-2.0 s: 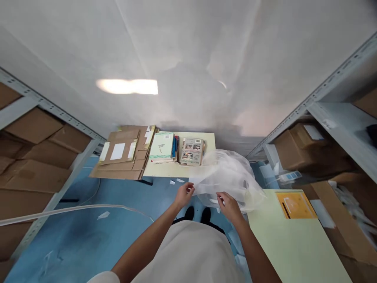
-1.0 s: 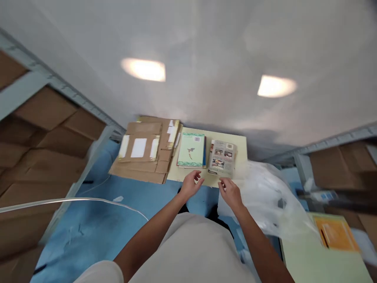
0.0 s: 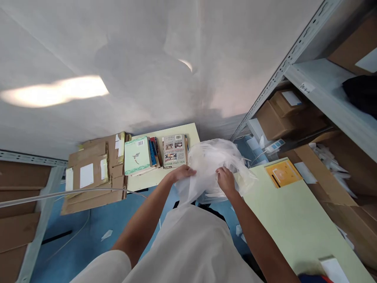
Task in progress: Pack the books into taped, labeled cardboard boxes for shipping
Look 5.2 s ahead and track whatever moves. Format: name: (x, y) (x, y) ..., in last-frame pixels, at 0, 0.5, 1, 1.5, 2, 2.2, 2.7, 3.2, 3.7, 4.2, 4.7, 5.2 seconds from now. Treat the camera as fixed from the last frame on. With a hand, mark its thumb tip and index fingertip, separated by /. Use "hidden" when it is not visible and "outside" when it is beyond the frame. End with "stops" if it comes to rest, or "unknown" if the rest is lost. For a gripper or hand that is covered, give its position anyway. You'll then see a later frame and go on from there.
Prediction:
white foam wrapping sheet: (202, 175) (234, 192) (290, 229) (287, 223) (284, 219) (290, 219) (290, 219) (290, 219) (290, 219) (290, 223) (333, 249) (308, 220)
yellow book: (283, 173) (283, 173) (283, 173) (283, 173) (283, 173) (283, 173) (288, 178) (289, 236) (288, 233) (287, 234) (325, 253) (301, 220)
left hand: (199, 172)/(194, 176) (243, 174)/(233, 181) (262, 224)/(281, 226) (257, 215)/(264, 221) (257, 205)/(262, 191) (272, 192)/(273, 180) (275, 173)/(276, 175) (268, 227)/(271, 225) (267, 235)/(279, 226) (264, 231)/(276, 223) (312, 255)/(309, 253) (288, 198)/(278, 198)
right hand: (220, 174)/(215, 170) (238, 198)/(236, 192) (295, 248)/(285, 246) (284, 248)/(286, 240) (277, 247)/(287, 245) (287, 223)/(292, 219) (291, 187)/(287, 185) (293, 256)/(289, 252) (286, 251)/(303, 259) (289, 252)/(289, 253) (328, 271)/(311, 253) (307, 231)/(287, 217)

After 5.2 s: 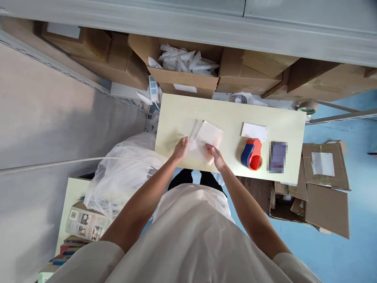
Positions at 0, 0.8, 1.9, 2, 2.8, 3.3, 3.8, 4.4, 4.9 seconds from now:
white foam wrapping sheet: (203, 142) (220, 151) (203, 148) (203, 148) (175, 108) stops
yellow book: (207, 141) (222, 149) (204, 144) (204, 144) (177, 103) (176, 108) stops
left hand: (187, 137)/(190, 138) (209, 155)/(211, 150) (192, 152)/(191, 142) (191, 152)/(192, 144) (170, 125)/(171, 117) (176, 142)/(174, 133) (164, 216)/(161, 206) outside outside
right hand: (212, 146)/(205, 144) (228, 157)/(229, 154) (211, 159)/(214, 153) (209, 159)/(211, 153) (183, 126)/(183, 118) (194, 147)/(194, 139) (184, 189)/(184, 184) outside outside

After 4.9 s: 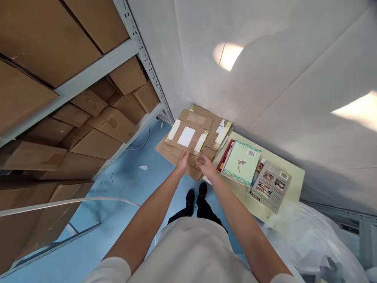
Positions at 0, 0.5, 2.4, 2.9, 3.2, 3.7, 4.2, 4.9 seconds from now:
small cardboard box with white label: (190, 132) (189, 133) outside outside outside outside outside outside
right hand: (196, 164)/(198, 155) (193, 148)/(197, 144) unknown

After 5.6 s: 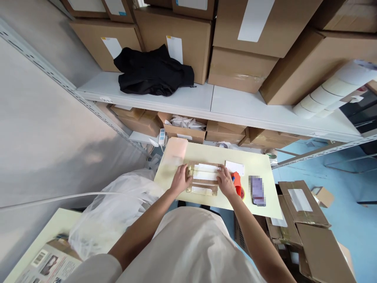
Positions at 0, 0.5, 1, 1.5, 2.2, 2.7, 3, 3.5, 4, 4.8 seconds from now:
orange and blue tape dispenser: (237, 184) (236, 179) (226, 176) (215, 172) (216, 174) (216, 175) (215, 173) (216, 177) (215, 176) (238, 179)
left hand: (190, 176)/(189, 165) (200, 180)/(203, 169) (200, 182)/(203, 170) (198, 179)/(203, 172) (204, 164)/(206, 168) (198, 164)/(203, 169) (199, 166)/(200, 168) (181, 171)/(181, 174) (187, 170)/(186, 166) (197, 188)/(204, 167)
right hand: (219, 177)/(216, 170) (230, 182)/(232, 177) unknown

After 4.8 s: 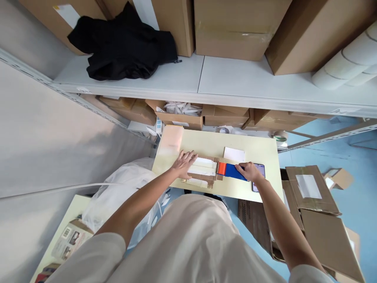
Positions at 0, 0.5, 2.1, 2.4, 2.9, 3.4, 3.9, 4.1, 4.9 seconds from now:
small cardboard box with white label: (200, 170) (197, 166) (193, 167) (193, 170) (193, 169) (196, 172) (196, 173) (198, 175) (202, 157)
orange and blue tape dispenser: (232, 171) (233, 173) (238, 178) stops
left hand: (192, 178)/(198, 156) (214, 180)/(215, 158) (174, 159)/(179, 154) (181, 159)/(184, 155) (179, 172)/(180, 165) (184, 163)/(183, 157) (180, 164)/(184, 164) (182, 166)/(186, 164) (183, 163)/(183, 155)
right hand: (236, 165)/(242, 174) (237, 173)/(244, 178) (213, 165)/(217, 159) (213, 167)/(215, 163) (213, 181)/(215, 176) (219, 172)/(220, 165) (217, 178)/(210, 172) (213, 187)/(208, 177) (209, 172)/(226, 161)

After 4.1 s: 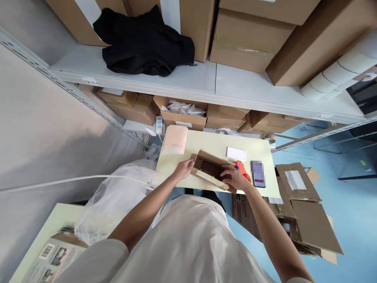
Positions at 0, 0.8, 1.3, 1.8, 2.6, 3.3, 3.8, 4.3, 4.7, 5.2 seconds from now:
white foam wrapping sheet: (175, 140) (175, 140) (177, 138) (177, 128) (213, 154) (210, 153) stops
yellow book: (176, 138) (176, 138) (177, 135) (179, 125) (216, 154) (213, 154) (210, 155) (210, 155) (210, 155) hidden
small cardboard box with white label: (212, 171) (212, 155) (211, 155) (210, 154) (209, 153) (209, 152) (208, 153) (211, 155) stops
left hand: (194, 163)/(196, 161) (193, 161)/(191, 153) (174, 147)/(169, 143) (165, 137)/(166, 133) (203, 156)/(206, 149) (208, 161)/(208, 155) (207, 165)/(205, 160) unknown
right hand: (224, 182)/(218, 173) (217, 169)/(232, 159) (217, 168)/(231, 157) (217, 167)/(229, 157) (217, 167)/(229, 156) (218, 166)/(228, 154) (217, 169)/(228, 155) (226, 165)/(229, 153) (223, 175)/(220, 165) (223, 159)/(234, 144)

